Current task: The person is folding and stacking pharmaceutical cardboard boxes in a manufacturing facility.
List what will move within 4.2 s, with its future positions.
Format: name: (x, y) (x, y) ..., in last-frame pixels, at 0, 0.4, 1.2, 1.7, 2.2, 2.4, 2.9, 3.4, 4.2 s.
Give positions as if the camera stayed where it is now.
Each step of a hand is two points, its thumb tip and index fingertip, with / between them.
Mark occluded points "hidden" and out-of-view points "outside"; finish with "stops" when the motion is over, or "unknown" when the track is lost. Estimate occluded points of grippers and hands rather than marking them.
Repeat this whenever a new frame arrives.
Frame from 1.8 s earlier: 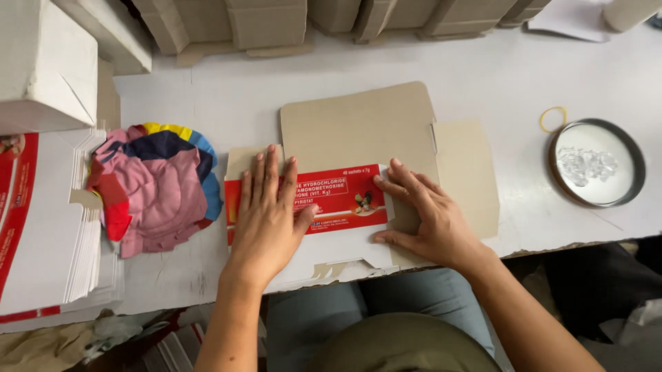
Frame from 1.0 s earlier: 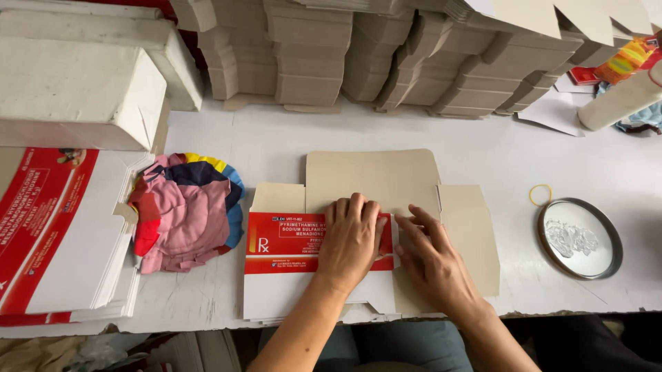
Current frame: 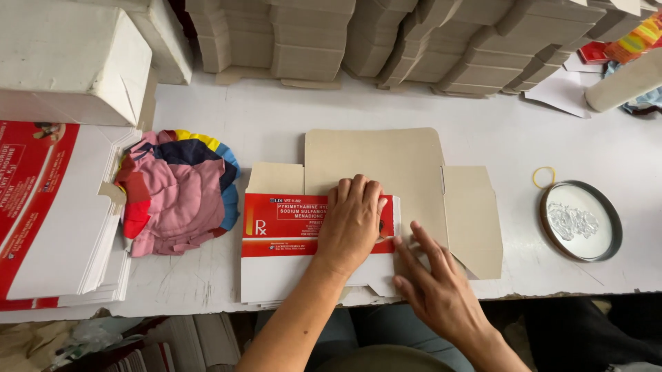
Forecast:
red and white printed carton blank: (370, 217) (373, 218) (370, 215) (356, 214) (352, 214) (352, 214) (358, 213) (351, 215) hidden
red and white printed carton blank: hidden hidden hidden hidden hidden hidden hidden outside (369, 207)
left hand: (387, 200)/(377, 194) (387, 198)/(379, 195) (378, 207)/(377, 173) (372, 200)/(378, 172) (384, 203)/(380, 187) (397, 222)/(391, 186) (408, 228)/(393, 188) (405, 226)/(389, 187) (243, 164)/(233, 140)
right hand: (397, 278)/(396, 239) (399, 290)/(400, 251) (490, 257)/(521, 201) (405, 224)/(403, 185) (373, 267)/(412, 184) (372, 269)/(416, 183) outside (524, 84)/(549, 32) (386, 244)/(415, 185)

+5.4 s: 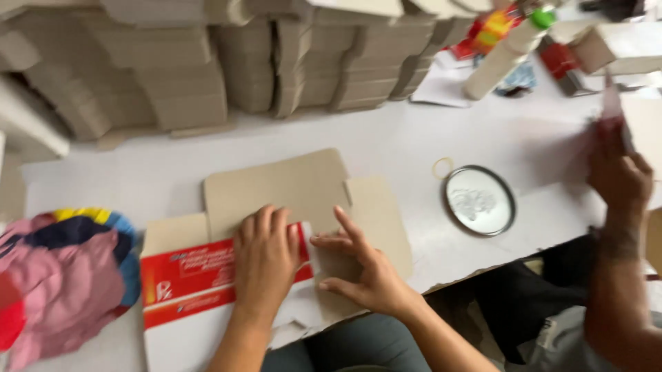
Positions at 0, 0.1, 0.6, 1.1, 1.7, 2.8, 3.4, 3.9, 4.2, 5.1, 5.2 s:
red and white printed carton blank: (284, 256) (276, 245) (279, 247) (294, 245) (290, 242) (290, 241) (289, 241) (290, 241) (289, 240) (287, 241) (282, 242)
left hand: (292, 227)/(282, 210) (294, 225)/(284, 218) (292, 226)/(281, 221) (302, 222)/(290, 218) stops
right hand: (324, 287)/(345, 208) (379, 251)/(408, 196) (458, 216)/(489, 186) (435, 230)/(429, 204) (332, 240)/(309, 220) (350, 286)/(323, 269) (343, 247)/(318, 230) (350, 281)/(327, 269) (383, 258)/(376, 235) (403, 241)/(411, 205) (388, 251)/(392, 210)

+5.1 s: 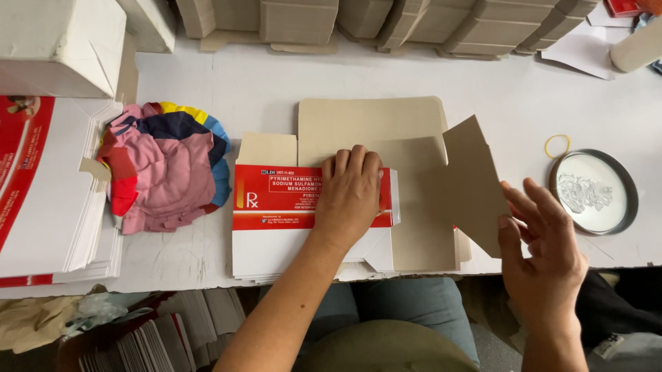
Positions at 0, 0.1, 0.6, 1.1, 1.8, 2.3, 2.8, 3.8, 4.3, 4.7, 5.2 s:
red and white printed carton blank: (367, 189) (363, 188) (353, 193) (352, 188) (354, 188) (357, 189) (358, 187) hidden hidden hidden hidden
red and white printed carton blank: hidden hidden hidden hidden hidden outside outside (358, 190) (364, 187) stops
left hand: (381, 173)/(376, 167) (378, 174)/(376, 165) (381, 175)/(379, 156) (373, 179)/(368, 157) (400, 221)/(393, 170) (403, 222)/(393, 169) (405, 216)/(396, 164) (209, 163)/(211, 126) (319, 199)/(286, 147) (323, 202)/(290, 146) (355, 180)/(352, 155)
right hand: (502, 221)/(530, 183) (481, 226)/(507, 183) (407, 204)/(413, 160) (405, 202)/(413, 155) (384, 240)/(418, 154) outside outside (378, 225)/(391, 167) (373, 241)/(405, 155) (373, 243)/(406, 153) (375, 238)/(404, 145)

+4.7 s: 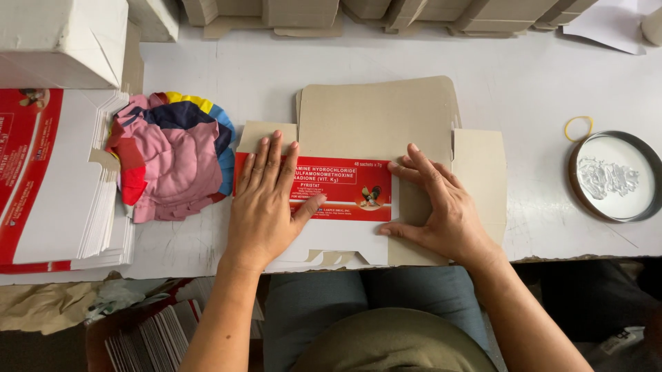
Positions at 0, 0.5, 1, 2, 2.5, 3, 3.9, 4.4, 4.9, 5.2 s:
red and white printed carton blank: (370, 178) (368, 182) (358, 183) (358, 181) (358, 183) (360, 178) (360, 182) (349, 182) (349, 179) (354, 177)
left hand: (326, 198)/(291, 142) (359, 174)/(356, 149) (375, 171)/(364, 157) (372, 168)/(364, 159) (373, 167)/(363, 158) (370, 166)/(362, 157) (371, 168)/(363, 155) (370, 170)/(362, 141) (389, 182)/(386, 152) (396, 189)/(390, 149)
right hand: (378, 238)/(411, 146) (380, 234)/(408, 138) (384, 207)/(388, 164) (382, 271)/(388, 222) (397, 256)/(414, 207) (459, 234)/(484, 196) (502, 220)/(553, 173) (409, 196)/(412, 147) (380, 212)/(406, 146) (371, 235)/(409, 146)

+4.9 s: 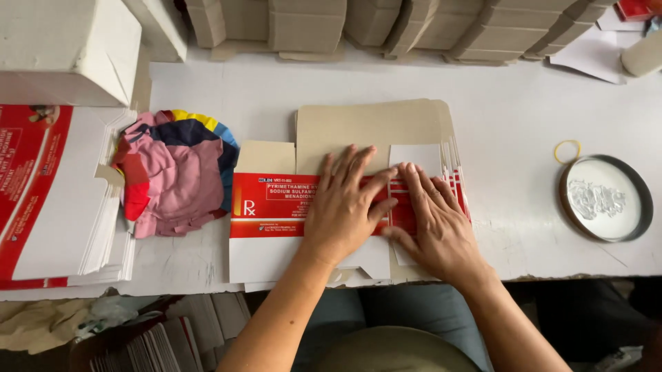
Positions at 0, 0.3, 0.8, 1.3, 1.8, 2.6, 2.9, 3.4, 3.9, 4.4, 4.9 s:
red and white printed carton blank: (354, 194) (358, 193) (355, 201) (358, 201) (364, 202) (358, 204) (355, 201) (336, 185) hidden hidden hidden
red and white printed carton blank: hidden hidden hidden outside outside outside outside (463, 33) (369, 193) (368, 192) (378, 200)
left hand: (392, 197)/(389, 168) (400, 204)/(394, 165) (403, 215)/(393, 163) (401, 211)/(388, 160) (403, 212)/(392, 162) (409, 228)/(397, 178) (406, 226)/(392, 176) (377, 215)/(369, 174) (206, 169)/(202, 152) (157, 167)/(156, 147) unknown
right hand: (385, 227)/(410, 163) (376, 249)/(412, 162) (388, 232)/(421, 164) (412, 207)/(421, 161) (416, 213)/(422, 163) (458, 71)/outside outside (473, 145)/(483, 94) (374, 227)/(390, 176) (378, 225)/(403, 162) (380, 232)/(400, 168)

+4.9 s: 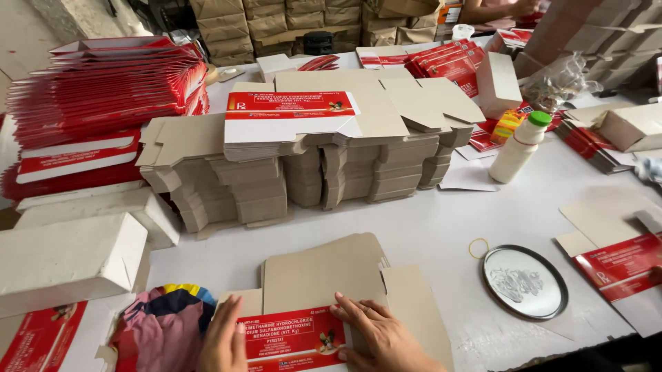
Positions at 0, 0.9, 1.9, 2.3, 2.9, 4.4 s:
red and white printed carton blank: (331, 325) (322, 333) (312, 330) (315, 330) stops
right hand: (340, 358)/(340, 294) (344, 355)/(334, 293) outside/(330, 288) (429, 301)/(454, 257) (493, 306)/(520, 269) (364, 342)/(337, 322)

